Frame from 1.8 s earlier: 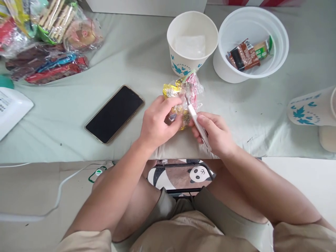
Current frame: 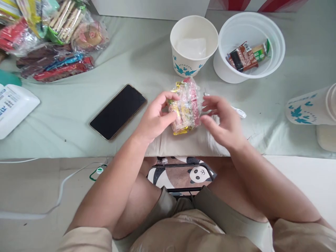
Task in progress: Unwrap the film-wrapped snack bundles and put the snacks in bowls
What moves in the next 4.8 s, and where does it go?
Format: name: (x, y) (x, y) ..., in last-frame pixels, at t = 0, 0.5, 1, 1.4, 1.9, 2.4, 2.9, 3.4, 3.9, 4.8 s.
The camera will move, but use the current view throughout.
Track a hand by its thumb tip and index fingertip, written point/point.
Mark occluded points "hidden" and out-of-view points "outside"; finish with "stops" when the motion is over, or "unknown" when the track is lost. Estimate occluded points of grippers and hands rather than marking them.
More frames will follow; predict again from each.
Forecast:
bundle of yellow, green and red snacks: (185, 106) (171, 107) (190, 123) (187, 111) (175, 112) (178, 120) (182, 121) (184, 122) (184, 122) (185, 113)
clear plastic film: (186, 104) (174, 126) (185, 129) (184, 120) (177, 120) (179, 123) (181, 126) (181, 131) (186, 132) (196, 113)
left hand: (176, 115)/(177, 102) (175, 103)/(166, 88) (185, 130)/(188, 111) (182, 106)/(175, 111) (170, 98)/(164, 107) (179, 112)/(176, 106) (174, 108)/(173, 111) (184, 117)/(184, 111) (187, 123)/(184, 105) (184, 130)/(192, 126)
right hand: (202, 113)/(201, 104) (195, 139)/(197, 141) (230, 93)/(229, 99) (208, 109)/(212, 100) (186, 125)/(187, 118) (188, 119)/(192, 110) (200, 110)/(199, 111) (203, 111)/(206, 94) (207, 111)/(221, 115) (209, 133)/(201, 137)

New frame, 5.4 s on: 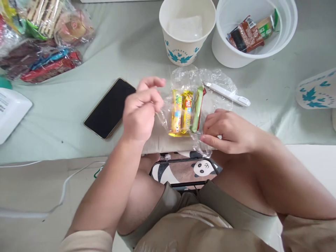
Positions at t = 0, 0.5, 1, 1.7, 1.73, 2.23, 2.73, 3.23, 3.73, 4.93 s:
bundle of yellow, green and red snacks: (187, 111) (196, 106) (198, 104) (229, 87) (233, 85) (241, 28) stops
clear plastic film: (194, 109) (197, 107) (194, 104) (128, 77) (126, 74) (125, 86) (161, 142) (193, 98) (192, 93) (190, 106)
left hand: (161, 103)/(157, 115) (172, 100)/(155, 111) (176, 104)/(161, 113) (112, 77)/(113, 90) (112, 76)/(113, 94) (115, 90)/(116, 111) (141, 110)/(144, 122) (174, 98)/(172, 98) (149, 80)/(147, 84) (151, 98)/(140, 85)
right hand: (200, 137)/(217, 144) (199, 109)/(206, 98) (192, 115)/(201, 87) (223, 87)/(219, 81) (226, 86)/(223, 79) unknown

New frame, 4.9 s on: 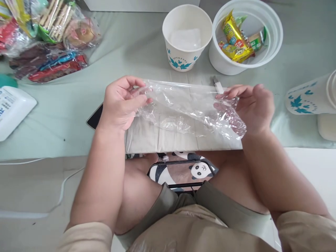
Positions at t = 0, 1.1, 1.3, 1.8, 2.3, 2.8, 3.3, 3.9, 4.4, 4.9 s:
clear plastic film: (189, 109) (188, 122) (187, 108) (191, 102) (186, 116) (189, 124) (189, 119) (189, 107) (197, 105) (199, 102)
left hand: (154, 100)/(144, 89) (182, 128)/(193, 128) (177, 114)/(189, 102) (179, 107)/(166, 78) (178, 113)/(175, 104) (185, 117)/(183, 94) (188, 121)/(185, 114) (186, 116)/(185, 108) (174, 106)/(172, 91) (180, 114)/(181, 117)
right hand: (229, 92)/(227, 97) (224, 89)/(212, 79) (243, 78)/(205, 87) (204, 100)/(218, 72) (197, 113)/(202, 114) (204, 115)/(212, 90) (193, 123)/(197, 105) (194, 115)/(194, 114) (207, 100)/(204, 98) (211, 93)/(207, 94)

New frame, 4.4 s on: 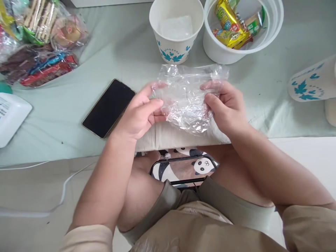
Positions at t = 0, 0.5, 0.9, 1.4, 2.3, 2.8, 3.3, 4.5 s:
clear plastic film: (190, 98) (193, 95) (190, 104) (182, 99) (184, 113) (173, 104) (166, 91) hidden
left hand: (166, 101)/(163, 86) (173, 110)/(174, 112) (160, 100)/(168, 88) (168, 103)/(170, 95) (172, 108)/(175, 108) (172, 109)/(171, 96) (159, 101)/(152, 89) (104, 93)/(101, 99)
right hand: (200, 92)/(198, 91) (205, 85)/(202, 87) (203, 91)/(197, 92) (189, 106)/(189, 98) (188, 111)/(195, 108) (173, 107)/(180, 101) (168, 94)/(173, 95) outside

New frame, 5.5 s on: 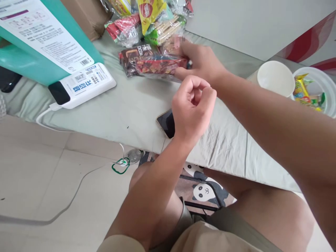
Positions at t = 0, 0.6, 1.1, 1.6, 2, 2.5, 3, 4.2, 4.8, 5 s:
white utility knife: (280, 134) (280, 134) (280, 134) (280, 134) (270, 138) (254, 142) (267, 143) (311, 140) stops
film-wrapped red and blue snack bundle: (160, 66) (252, 123) (253, 125) (235, 129) (245, 131) (233, 127) hidden (230, 138) (242, 157) (242, 157)
left hand: (215, 80)/(208, 95) (264, 133)/(255, 124) (262, 128)/(254, 117) (251, 130)/(237, 110) (266, 124)/(250, 112) (249, 109)/(241, 106) unknown
right hand: (182, 69)/(190, 61) (251, 149)/(262, 146) (269, 146)/(267, 144) (275, 142)/(282, 133) (277, 143)/(266, 151) (253, 147)/(250, 158) (267, 148)/(261, 156) (271, 159)/(267, 158) (293, 134)/(282, 134) (272, 146)/(268, 140)

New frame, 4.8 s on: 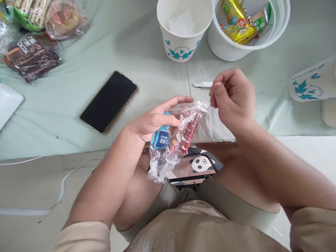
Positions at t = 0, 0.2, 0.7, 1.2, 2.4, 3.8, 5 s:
film-wrapped red and blue snack bundle: (176, 131) (176, 131) (164, 135) (167, 125) (180, 101) stops
left hand: (183, 124)/(193, 101) (185, 122)/(195, 103) (179, 127)/(190, 114) (177, 116)/(186, 99) (179, 112)/(186, 111) (179, 122)/(178, 126) (123, 72)/(127, 87)
right hand: (211, 85)/(207, 89) (193, 108)/(191, 103) (203, 106)/(201, 110) (204, 103)/(192, 96) (206, 111)/(198, 119) (190, 124)/(189, 128) (201, 128)/(220, 133)

